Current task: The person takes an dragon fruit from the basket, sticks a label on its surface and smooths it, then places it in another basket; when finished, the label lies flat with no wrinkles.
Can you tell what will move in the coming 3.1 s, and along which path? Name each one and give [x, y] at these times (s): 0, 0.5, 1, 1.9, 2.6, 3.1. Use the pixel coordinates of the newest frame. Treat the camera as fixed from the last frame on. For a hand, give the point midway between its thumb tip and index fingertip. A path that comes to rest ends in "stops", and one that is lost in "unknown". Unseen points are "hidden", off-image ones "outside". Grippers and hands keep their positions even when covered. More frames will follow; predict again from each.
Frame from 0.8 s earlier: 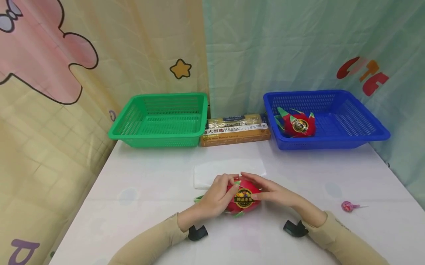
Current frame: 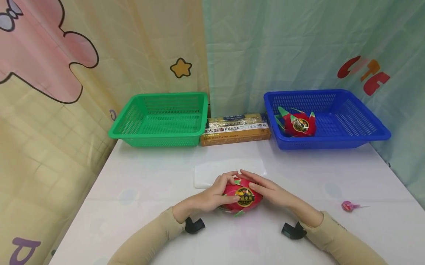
red dragon fruit with label: [241, 196] [241, 197] [242, 198] [307, 126] [340, 108] [333, 120]
left hand: [235, 193] [235, 193] [237, 190] [252, 128] [277, 135] [278, 135]
right hand: [243, 180] [242, 186] [243, 195] [314, 126] [346, 104] [335, 116]

